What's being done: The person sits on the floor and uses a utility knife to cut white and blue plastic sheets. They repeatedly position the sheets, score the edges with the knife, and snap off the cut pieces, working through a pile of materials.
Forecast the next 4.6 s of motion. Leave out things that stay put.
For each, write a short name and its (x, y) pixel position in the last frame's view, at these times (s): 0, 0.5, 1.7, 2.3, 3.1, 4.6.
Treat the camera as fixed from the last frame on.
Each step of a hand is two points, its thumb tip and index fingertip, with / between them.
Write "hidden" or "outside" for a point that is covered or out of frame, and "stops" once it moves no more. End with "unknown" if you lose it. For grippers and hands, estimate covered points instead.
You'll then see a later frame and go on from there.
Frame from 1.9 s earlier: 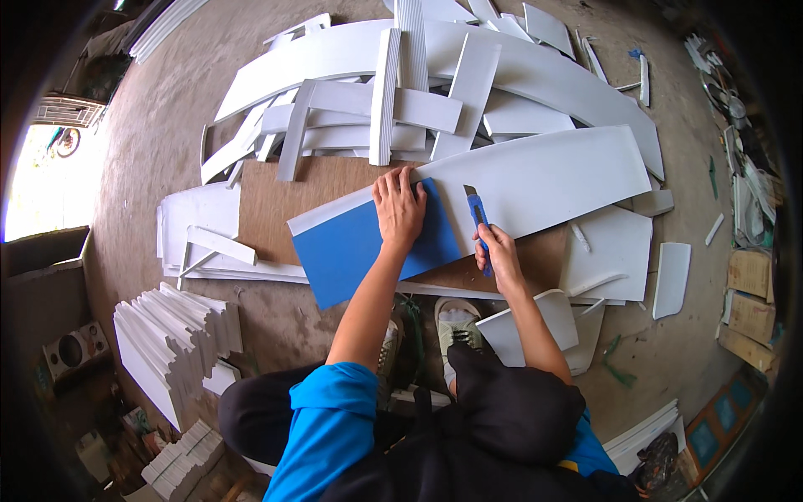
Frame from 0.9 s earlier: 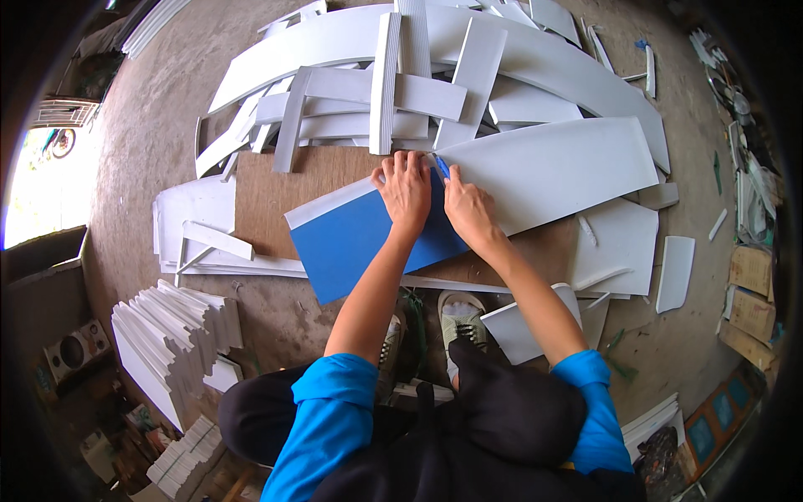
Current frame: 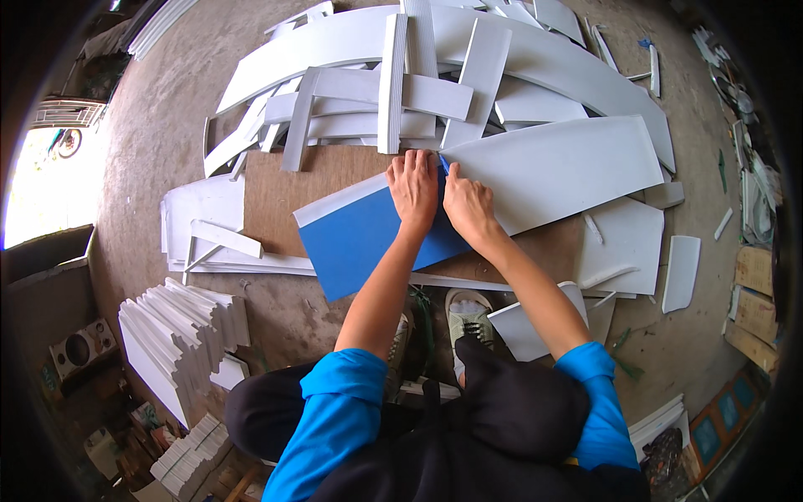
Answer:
blue utility knife: (452, 179) (459, 195) (449, 173) (467, 185) (448, 171) (454, 178)
right hand: (453, 185)/(457, 175) (462, 199)/(464, 191) (444, 171)/(452, 166) (464, 190)/(473, 181) (444, 168)/(452, 167) (452, 180)/(458, 179)

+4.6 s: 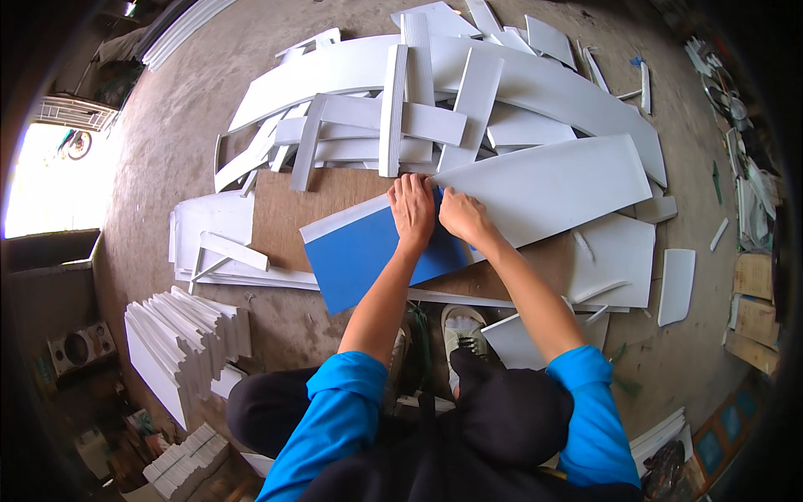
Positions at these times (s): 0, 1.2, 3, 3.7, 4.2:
blue utility knife: (449, 201) (478, 292) (445, 192) (469, 250) (479, 281)
right hand: (447, 203)/(453, 202) (473, 291)/(480, 289) (444, 193)/(449, 186) (468, 253)/(470, 245) (478, 282)/(482, 277)

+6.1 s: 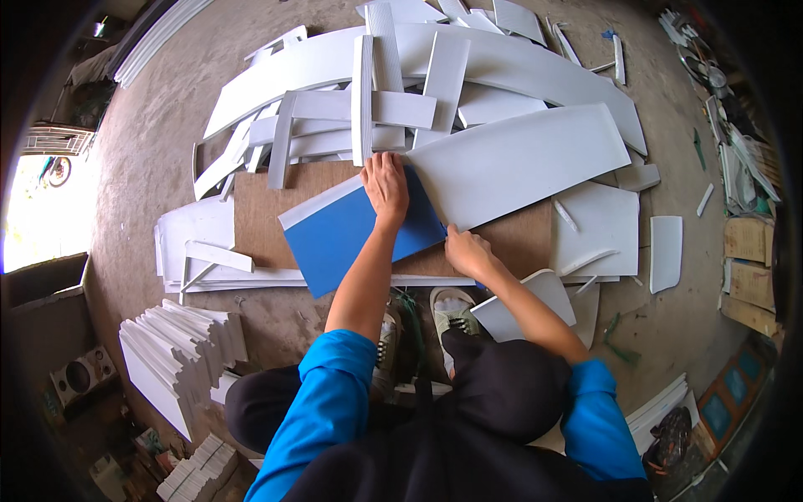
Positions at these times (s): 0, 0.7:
blue utility knife: (455, 241) (486, 224)
right hand: (453, 242)/(456, 237) (476, 215)/(480, 215)

